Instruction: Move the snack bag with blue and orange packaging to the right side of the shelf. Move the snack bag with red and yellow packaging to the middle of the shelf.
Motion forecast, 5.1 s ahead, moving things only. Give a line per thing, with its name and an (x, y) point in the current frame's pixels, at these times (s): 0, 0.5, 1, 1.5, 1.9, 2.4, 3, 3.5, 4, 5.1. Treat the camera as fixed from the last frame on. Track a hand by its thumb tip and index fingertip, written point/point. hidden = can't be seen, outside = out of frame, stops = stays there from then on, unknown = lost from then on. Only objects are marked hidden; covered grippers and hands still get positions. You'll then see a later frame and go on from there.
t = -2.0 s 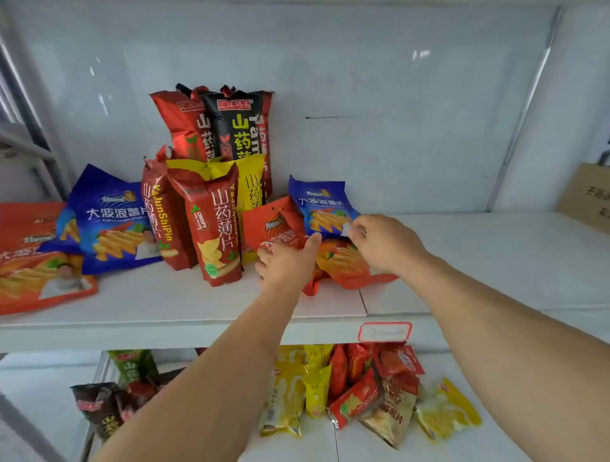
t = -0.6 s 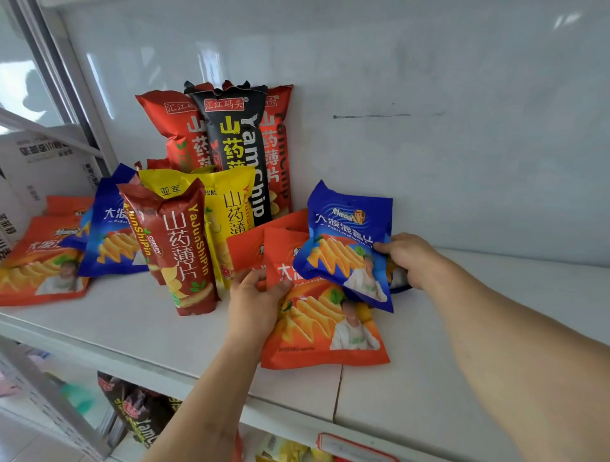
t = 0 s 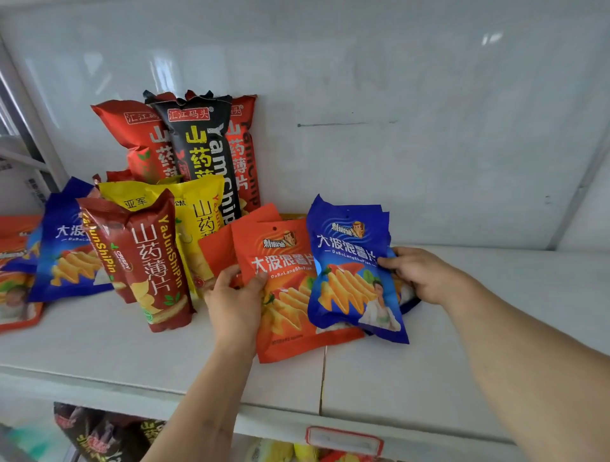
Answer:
orange wavy chip bags: (284, 291) (287, 288) (301, 278) (400, 261) (495, 267) (528, 274) (540, 277) (536, 244) stops
blue wavy chip bags: (355, 269) (361, 280) (379, 284) (512, 265) outside outside outside outside stops
small red snack packets: hidden hidden hidden (281, 256) (281, 256) (281, 256) (281, 256) (281, 256) (281, 256) (290, 264)
small yellow snack packets: hidden hidden hidden (321, 259) (321, 259) (321, 259) (321, 259) (321, 259) (321, 259) (327, 270)
left hand: (263, 267)/(245, 262) (265, 272)/(208, 273) (284, 262)/(280, 260) (403, 241)/(398, 241) (546, 247)/(534, 253) (582, 248)/(572, 261) (594, 253)/(582, 267) (539, 278)/(520, 275) (407, 286)/(401, 294) (298, 253)/(248, 244)
right hand: (375, 261)/(372, 260) (381, 267)/(385, 268) (402, 274)/(403, 274) (546, 257)/(539, 259) outside outside outside (602, 260)/(582, 266) (463, 258)/(454, 267) (322, 243)/(328, 253)

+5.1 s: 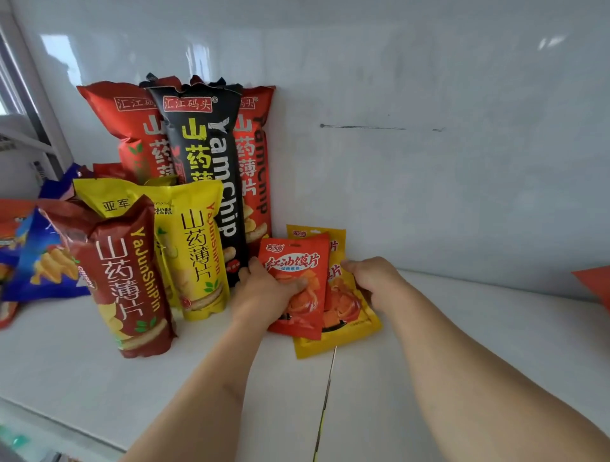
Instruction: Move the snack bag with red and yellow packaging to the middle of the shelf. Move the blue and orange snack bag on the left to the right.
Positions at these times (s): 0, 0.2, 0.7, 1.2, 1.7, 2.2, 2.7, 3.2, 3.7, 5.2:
small red snack packets: (295, 286) (296, 288) (294, 286) (300, 284) (356, 278) (389, 293) (396, 293) stops
small yellow snack packets: (338, 297) (341, 295) (343, 292) (359, 297) (435, 298) (471, 310) (462, 292) stops
orange wavy chip bags: (10, 238) (10, 238) (10, 238) (10, 238) (10, 238) (10, 238) (10, 238) (10, 238) (10, 238) (32, 297)
blue wavy chip bags: (46, 252) (46, 252) (46, 252) (46, 252) (46, 252) (46, 252) (46, 252) (46, 252) (46, 252) (86, 234)
left hand: (306, 276)/(251, 257) (304, 280)/(251, 258) (289, 274)/(262, 264) (290, 283)/(288, 273) (340, 267)/(342, 267) (369, 271)/(374, 271) (372, 280)/(365, 281) (283, 336)/(277, 345) (19, 416)/(6, 432) outside
right hand: (335, 264)/(342, 276) (328, 254)/(337, 267) (328, 257)/(328, 266) (348, 259)/(346, 267) (440, 261)/(437, 272) (491, 273)/(485, 283) (448, 274)/(451, 272) (332, 337)/(338, 340) (69, 415)/(94, 408) (67, 225)/(124, 221)

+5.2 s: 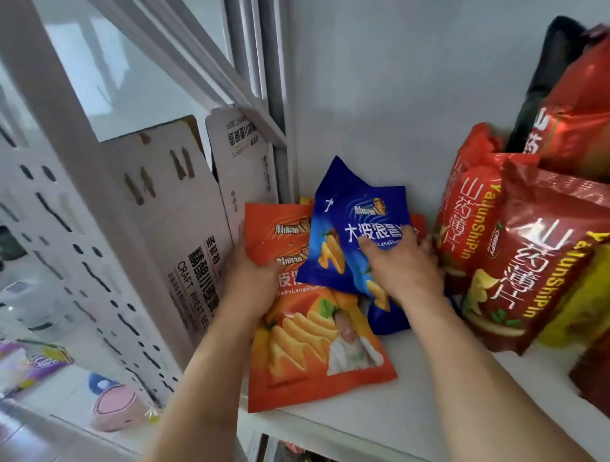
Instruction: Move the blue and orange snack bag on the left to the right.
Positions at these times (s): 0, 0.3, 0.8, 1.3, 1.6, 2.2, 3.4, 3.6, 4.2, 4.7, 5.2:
orange wavy chip bags: (305, 319) (305, 317) (305, 320) (315, 325) (312, 319) (310, 314) (323, 342) (317, 401) outside outside hidden
blue wavy chip bags: (357, 243) (362, 244) (355, 254) (350, 246) (352, 244) (344, 242) (357, 235) (373, 272) outside hidden hidden
left hand: (281, 260)/(264, 239) (281, 260)/(258, 230) (280, 277)/(260, 246) (280, 271)/(256, 254) (288, 286)/(271, 249) (275, 264)/(259, 240) (269, 288)/(282, 282) (262, 333)/(266, 334) outside outside unknown
right hand: (363, 235)/(406, 225) (351, 231)/(401, 224) (361, 236)/(384, 232) (349, 231)/(370, 239) (354, 230)/(371, 239) (351, 222)/(368, 235) (383, 205)/(394, 225) (395, 226)/(407, 244) (409, 416)/(429, 409) unknown

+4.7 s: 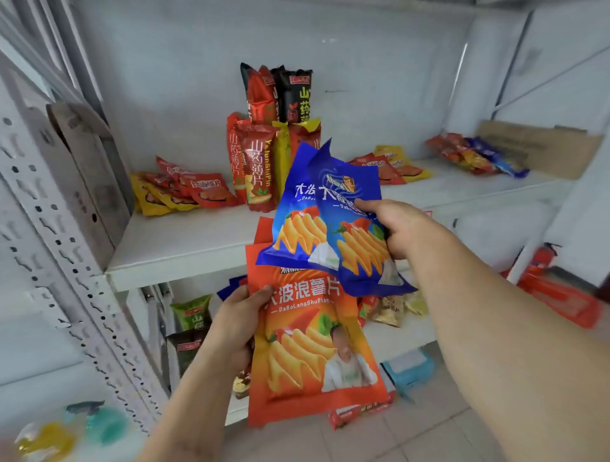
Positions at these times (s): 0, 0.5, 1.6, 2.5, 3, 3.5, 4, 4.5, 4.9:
orange wavy chip bags: (310, 333) (445, 289) (448, 190) (430, 165) (455, 143) (471, 144) stops
blue wavy chip bags: (334, 221) (497, 195) (492, 132) (474, 140) (494, 137) (508, 149) stops
left hand: (274, 285)/(278, 289) (425, 246)/(424, 250) (441, 164)/(438, 167) (431, 146)/(425, 151) (454, 126)/(447, 130) (465, 126)/(463, 128) (469, 126)/(453, 126) (441, 161)/(446, 160) (408, 176)/(410, 175)
right hand: (346, 204)/(351, 216) (484, 186)/(482, 199) (484, 133)/(482, 141) (465, 143)/(467, 150) (474, 135)/(475, 143) (508, 122)/(506, 127) (496, 136)/(490, 141) (462, 148)/(459, 153) (424, 167)/(420, 171)

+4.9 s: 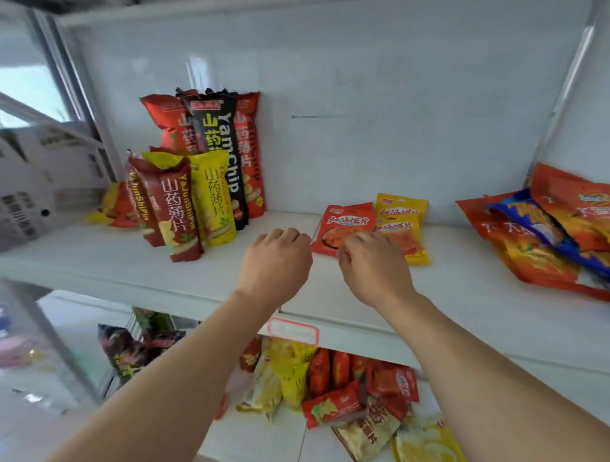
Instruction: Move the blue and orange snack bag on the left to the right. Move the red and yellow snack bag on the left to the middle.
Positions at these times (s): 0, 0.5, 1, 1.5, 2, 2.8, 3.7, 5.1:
small red snack packets: (124, 205) (124, 205) (124, 205) (124, 205) (141, 200) (148, 206) stops
small yellow snack packets: (103, 208) (103, 208) (103, 208) (103, 208) (119, 216) (121, 218) (119, 234) (114, 226)
left hand: (298, 255)/(296, 257) (143, 263)/(138, 268) (75, 224)/(73, 229) (90, 193)/(93, 194) (113, 186)/(117, 196) (116, 200)/(119, 201) (111, 207)/(121, 198) (107, 199)/(115, 191)
right hand: (342, 250)/(345, 254) (175, 259)/(180, 255) (96, 231)/(100, 225) (111, 204)/(132, 195) (140, 197)/(162, 203) (138, 192)/(162, 201) (142, 197)/(154, 204) (150, 193)/(151, 199)

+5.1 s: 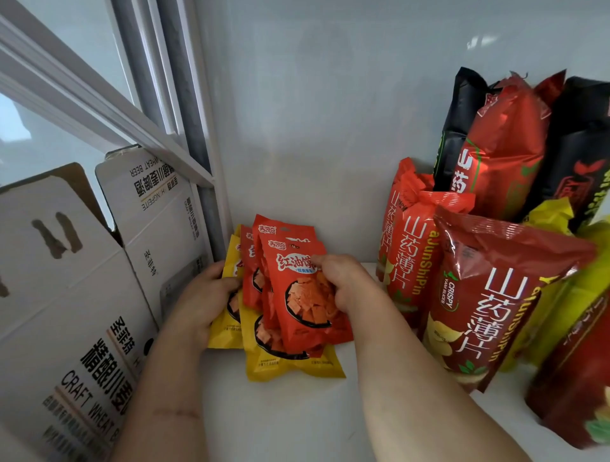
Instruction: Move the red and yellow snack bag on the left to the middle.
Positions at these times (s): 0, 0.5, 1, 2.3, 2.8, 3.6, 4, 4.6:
small red snack packets: (297, 286) (293, 275) (299, 262) (300, 192) (558, 278) outside outside outside
small yellow snack packets: (272, 335) (277, 349) (268, 336) (297, 400) outside outside outside outside
left hand: (246, 284)/(251, 264) (257, 292)/(265, 271) (248, 292)/(254, 277) (255, 356)/(268, 330) outside outside outside outside
right hand: (305, 256)/(305, 268) (304, 248)/(302, 253) (319, 247)/(314, 249) (352, 164)/(351, 171) outside unknown

